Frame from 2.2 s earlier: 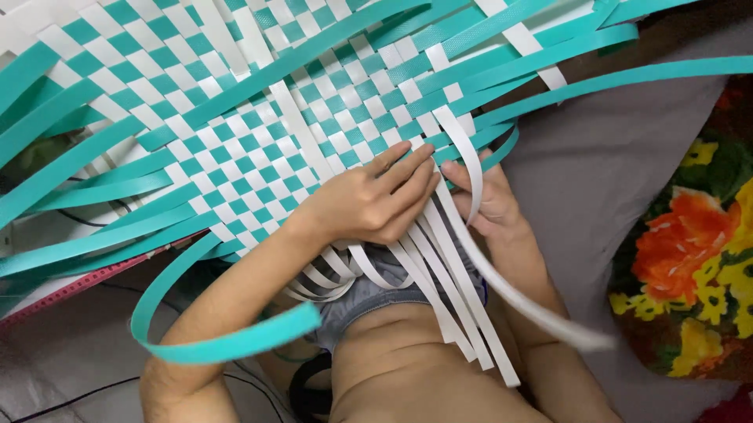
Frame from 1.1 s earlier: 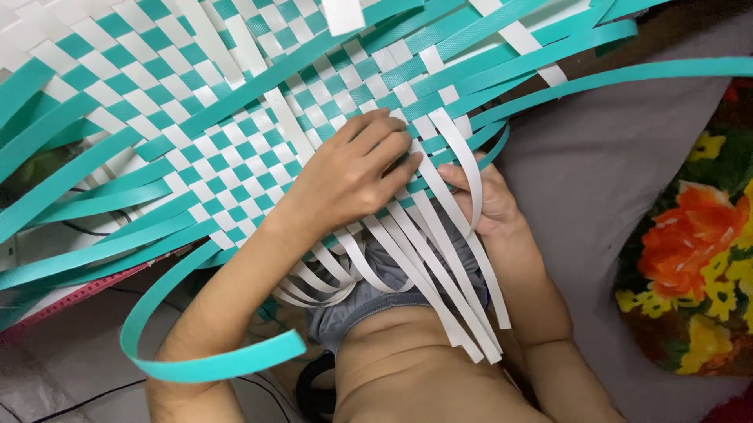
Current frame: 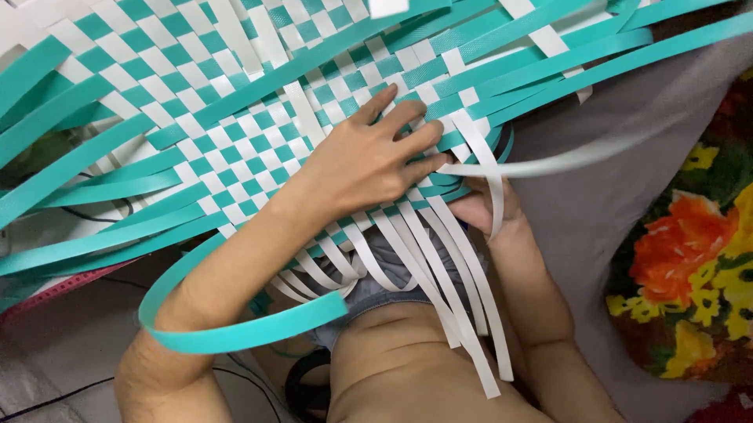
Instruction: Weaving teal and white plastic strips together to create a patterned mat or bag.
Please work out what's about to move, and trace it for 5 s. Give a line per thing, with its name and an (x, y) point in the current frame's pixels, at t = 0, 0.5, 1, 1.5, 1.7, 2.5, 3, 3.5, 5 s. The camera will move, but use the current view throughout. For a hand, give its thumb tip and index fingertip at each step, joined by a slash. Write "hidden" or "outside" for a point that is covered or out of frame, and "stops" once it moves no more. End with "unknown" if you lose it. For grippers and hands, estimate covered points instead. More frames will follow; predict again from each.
left hand: (427, 154)/(440, 153) (422, 168)/(440, 156) (460, 175)/(434, 159) (455, 179)/(457, 148) (458, 180)/(454, 150) (464, 167)/(454, 178) (467, 165)/(454, 174) (465, 171)/(458, 182) (467, 163)/(458, 159)
right hand: (461, 147)/(451, 144) (470, 166)/(449, 131) (466, 158)/(448, 123) (470, 162)/(461, 119) (471, 161)/(451, 114) (471, 168)/(460, 132) (473, 169)/(466, 122) (468, 161)/(464, 128) (493, 160)/(493, 173)

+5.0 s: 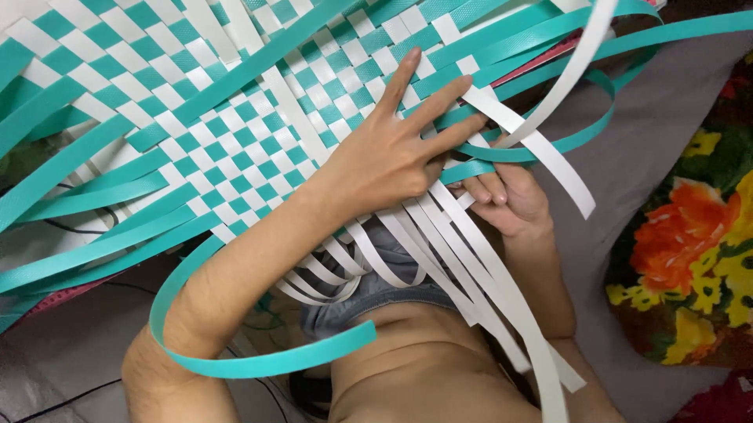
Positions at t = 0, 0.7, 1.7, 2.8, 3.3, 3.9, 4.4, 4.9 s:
left hand: (463, 150)/(453, 147) (454, 179)/(435, 176) (461, 164)/(440, 166) (479, 144)/(462, 160) (468, 144)/(467, 141) (461, 229)/(480, 215) (483, 263)/(470, 274) (419, 125)/(433, 99)
right hand: (490, 148)/(491, 161) (499, 142)/(477, 158) (492, 144)/(487, 127) (489, 142)/(499, 139) (518, 141)/(494, 111) (519, 129)/(507, 153) (516, 113)/(499, 157) (497, 125)/(482, 134)

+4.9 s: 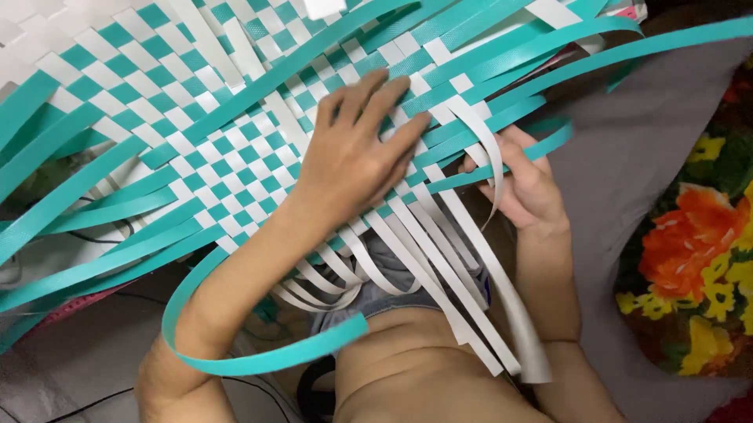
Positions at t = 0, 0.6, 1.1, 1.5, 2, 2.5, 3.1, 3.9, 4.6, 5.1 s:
left hand: (412, 137)/(424, 114) (414, 147)/(430, 116) (427, 150)/(423, 119) (428, 138)/(422, 127) (439, 142)/(425, 130) (424, 110)/(429, 129) (439, 119)/(425, 135) (441, 130)/(433, 125) (434, 118)/(430, 124) (446, 123)/(427, 116)
right hand: (489, 136)/(476, 145) (463, 158)/(473, 147) (489, 152)/(475, 132) (460, 161)/(458, 132) (451, 157)/(458, 118) (455, 158)/(459, 109) (457, 157)/(459, 118) (462, 158)/(473, 111) (470, 148)/(464, 119) (469, 150)/(466, 129)

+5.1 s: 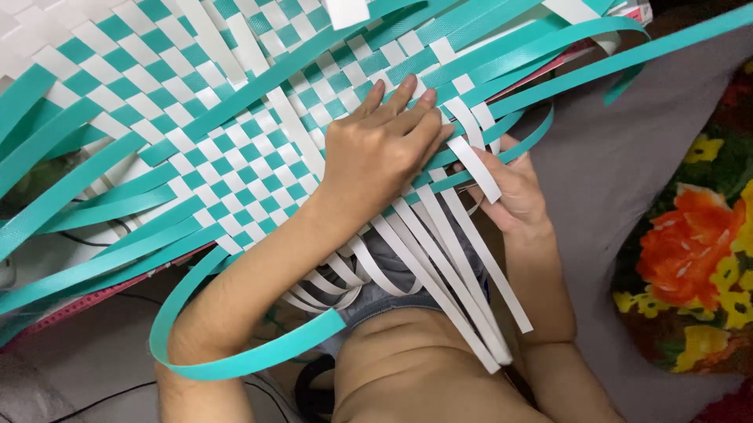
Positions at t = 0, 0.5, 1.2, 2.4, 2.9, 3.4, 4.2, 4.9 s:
left hand: (452, 120)/(432, 114) (453, 153)/(488, 150) (448, 151)/(454, 138) (458, 154)/(460, 143) (448, 140)/(482, 149) (443, 142)/(465, 144) (425, 155)/(444, 157) (438, 140)/(463, 133)
right hand: (473, 149)/(470, 128) (482, 148)/(474, 112) (496, 155)/(493, 164) (488, 158)/(496, 148) (488, 152)/(491, 107) (482, 155)/(481, 113) (477, 157)/(476, 128) (470, 162)/(473, 132)

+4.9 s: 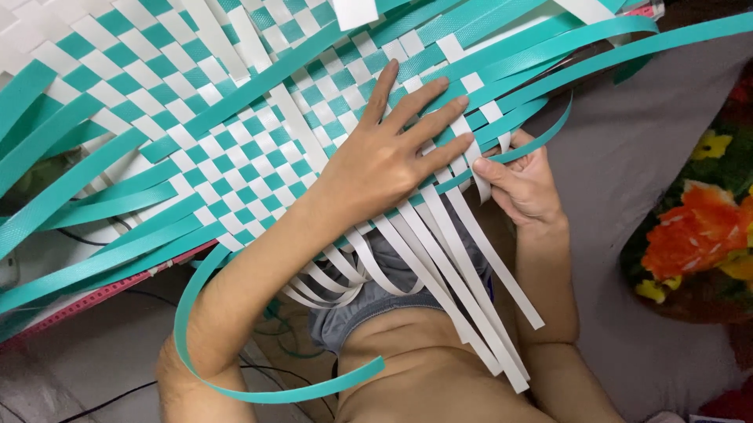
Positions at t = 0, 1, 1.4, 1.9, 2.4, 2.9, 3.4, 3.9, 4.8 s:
left hand: (444, 139)/(469, 133) (446, 153)/(443, 149) (444, 150)/(441, 151) (460, 148)/(450, 142) (459, 143)/(456, 148) (470, 174)/(489, 143) (469, 167)/(492, 133) (468, 162)/(478, 133) (477, 152)/(469, 147)
right hand: (475, 162)/(480, 131) (478, 162)/(481, 122) (482, 159)/(486, 111) (481, 160)/(479, 121) (494, 156)/(494, 132) (492, 161)/(498, 130) (491, 169)/(494, 175) (489, 170)/(493, 172) (509, 150)/(494, 144)

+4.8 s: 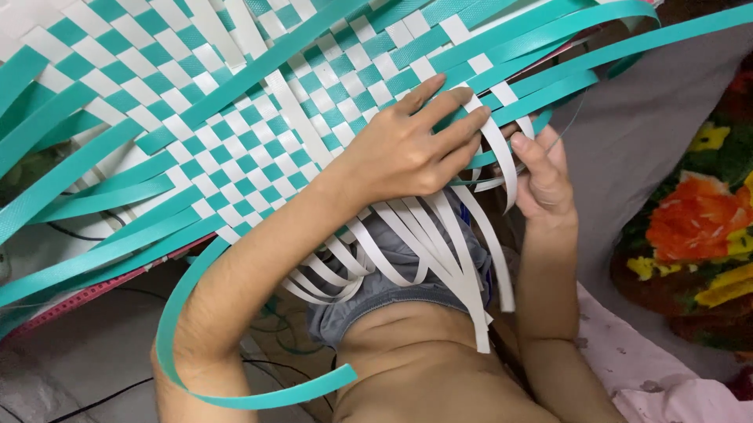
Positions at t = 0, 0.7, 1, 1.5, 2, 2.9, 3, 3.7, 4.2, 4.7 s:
left hand: (480, 137)/(471, 133) (473, 126)/(460, 133) (472, 123)/(465, 129) (490, 153)/(485, 128) (509, 196)/(524, 156) (494, 175)/(489, 166) (490, 178)/(491, 165) (423, 153)/(440, 126) (423, 158)/(462, 119) (430, 128)/(455, 126)
right hand: (511, 137)/(494, 132) (509, 151)/(494, 143) (515, 144)/(495, 114) (519, 137)/(494, 118) (526, 133)/(504, 130) (544, 109)/(506, 123) (545, 106)/(500, 116) (502, 128)/(483, 97) (499, 132)/(476, 100) (497, 129)/(477, 117)

